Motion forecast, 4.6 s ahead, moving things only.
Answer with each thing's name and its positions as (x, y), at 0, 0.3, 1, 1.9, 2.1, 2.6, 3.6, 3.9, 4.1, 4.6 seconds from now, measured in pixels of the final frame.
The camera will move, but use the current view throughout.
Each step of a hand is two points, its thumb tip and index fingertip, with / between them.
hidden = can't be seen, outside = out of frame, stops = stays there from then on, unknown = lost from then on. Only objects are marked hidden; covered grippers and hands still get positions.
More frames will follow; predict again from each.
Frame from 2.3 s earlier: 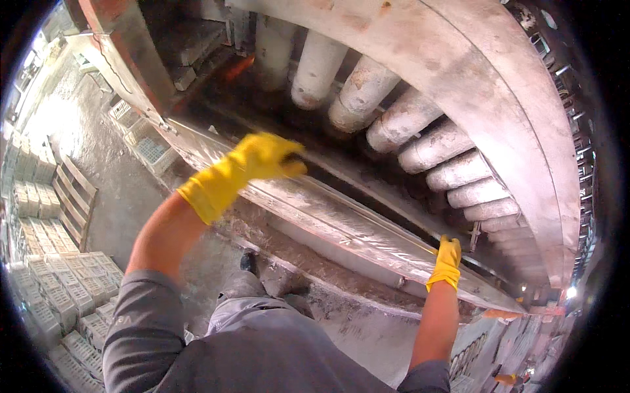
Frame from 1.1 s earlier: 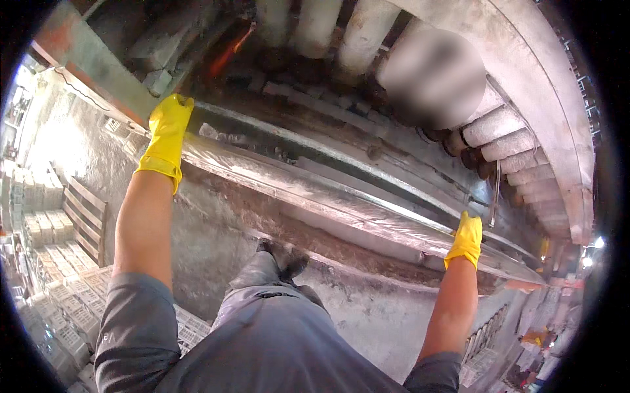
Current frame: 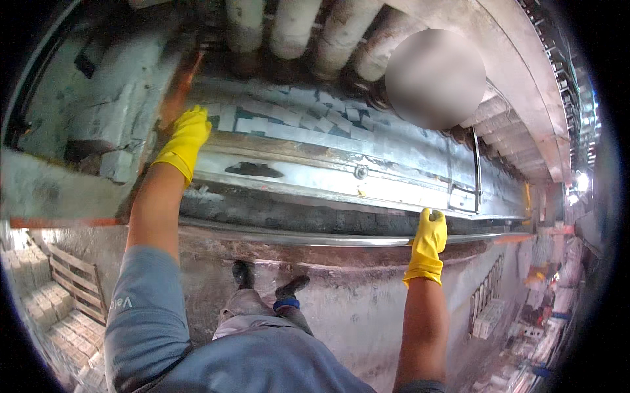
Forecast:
long metal sliding tray with tiles: (360, 172) (362, 172) (361, 169) (360, 171) (359, 169) (369, 180) (362, 178) (363, 178) (367, 180) (370, 187)
left hand: (207, 124)/(204, 109) (218, 121)/(216, 103) (217, 135)/(216, 117) (214, 146)/(209, 125) (213, 163)/(212, 137) (160, 173)/(150, 171) (141, 155)/(132, 159) (144, 158)/(132, 161) (147, 160)/(134, 161) (149, 168)/(136, 170)
right hand: (427, 209)/(433, 214) (425, 212)/(433, 216) (426, 209)/(434, 215) (425, 207)/(433, 212) (431, 202)/(441, 207) (469, 210)/(470, 213) (469, 209)/(470, 212) (463, 207)/(466, 208) (462, 210)/(466, 211) (464, 213)/(462, 218)

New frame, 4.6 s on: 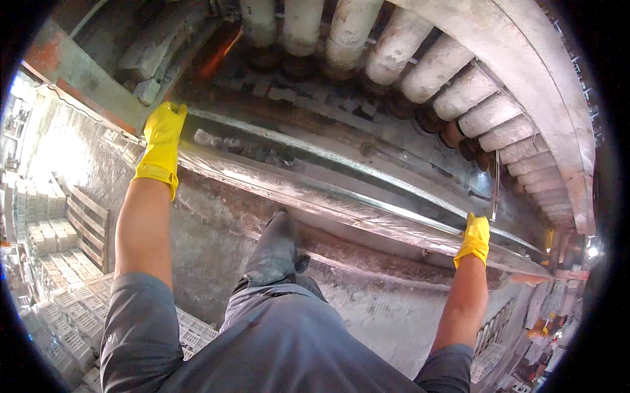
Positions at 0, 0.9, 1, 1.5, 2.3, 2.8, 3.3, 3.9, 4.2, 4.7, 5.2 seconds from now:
long metal sliding tray with tiles: (367, 149) (375, 153) (374, 151) (373, 152) (369, 143) (366, 141) (364, 137) (364, 133) (365, 132) (366, 133) (369, 140)
left hand: (184, 105)/(173, 108) (185, 109)/(175, 112) (187, 108)/(177, 111) (188, 109)/(177, 111) (191, 102)/(179, 104) stops
right hand: (472, 211)/(471, 220) (465, 212)/(470, 219) (467, 213)/(472, 219) (470, 213)/(473, 219) (473, 204)/(470, 212) (473, 204)/(472, 209) (474, 201)/(472, 208) (473, 200)/(476, 207) (474, 197)/(475, 206) (473, 198)/(477, 207) (472, 204)/(474, 211)

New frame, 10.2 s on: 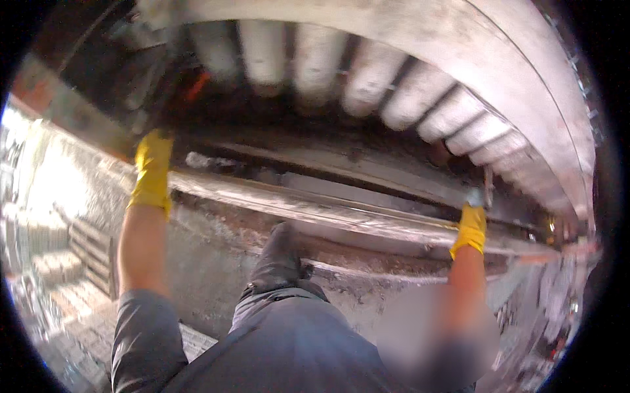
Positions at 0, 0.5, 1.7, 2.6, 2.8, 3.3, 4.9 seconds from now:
long metal sliding tray with tiles: (354, 155) (348, 161) (361, 172) (360, 178) (359, 178) (358, 171) (356, 154)
left hand: (170, 133)/(158, 134) (173, 136)/(163, 139) (174, 141)/(161, 144) (175, 144)/(163, 146) (174, 145)/(162, 147) (172, 140)/(161, 143) (167, 129)/(158, 130)
right hand: (468, 200)/(470, 208) (466, 203)/(467, 206) (467, 214)/(467, 220) (468, 217)/(467, 222) (467, 217)/(465, 224) (468, 213)/(469, 216) (467, 200)/(471, 205)

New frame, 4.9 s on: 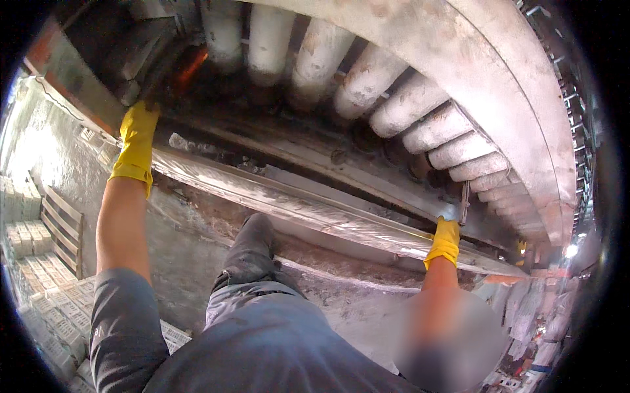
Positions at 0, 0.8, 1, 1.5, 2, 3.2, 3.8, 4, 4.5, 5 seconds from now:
long metal sliding tray with tiles: (339, 157) (336, 159) (331, 163) (335, 171) (336, 174) (335, 177) (337, 174) (339, 171) stops
left hand: (156, 105)/(146, 105) (168, 109)/(160, 107) (173, 123)/(167, 112) (234, 141)/(239, 117) (286, 142)/(280, 113) (269, 127)/(275, 104) (268, 125)/(272, 101) (270, 128)/(274, 102) (242, 192)/(263, 167) (154, 126)/(149, 119)
right hand: (441, 217)/(444, 222) (443, 218)/(445, 225) (430, 218)/(433, 224) (406, 223)/(415, 228) (406, 230)/(416, 237) (407, 234)/(415, 241) (409, 230)/(417, 238) (411, 225)/(419, 233) (414, 221)/(424, 229) (439, 225)/(444, 232)

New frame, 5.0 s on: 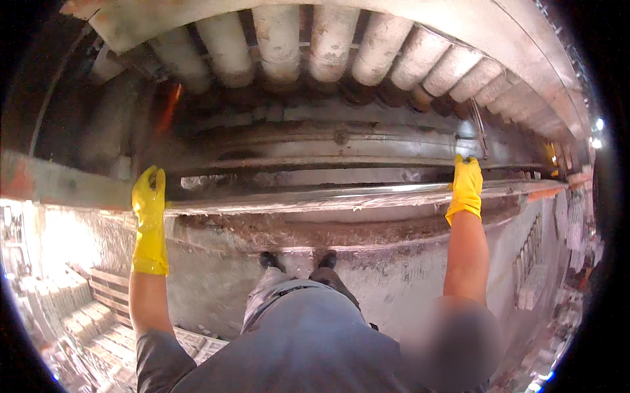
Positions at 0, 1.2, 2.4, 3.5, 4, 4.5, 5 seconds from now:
long metal sliding tray with tiles: (341, 137) (328, 150) (340, 140) (343, 141) (340, 143) (337, 142) (334, 141)

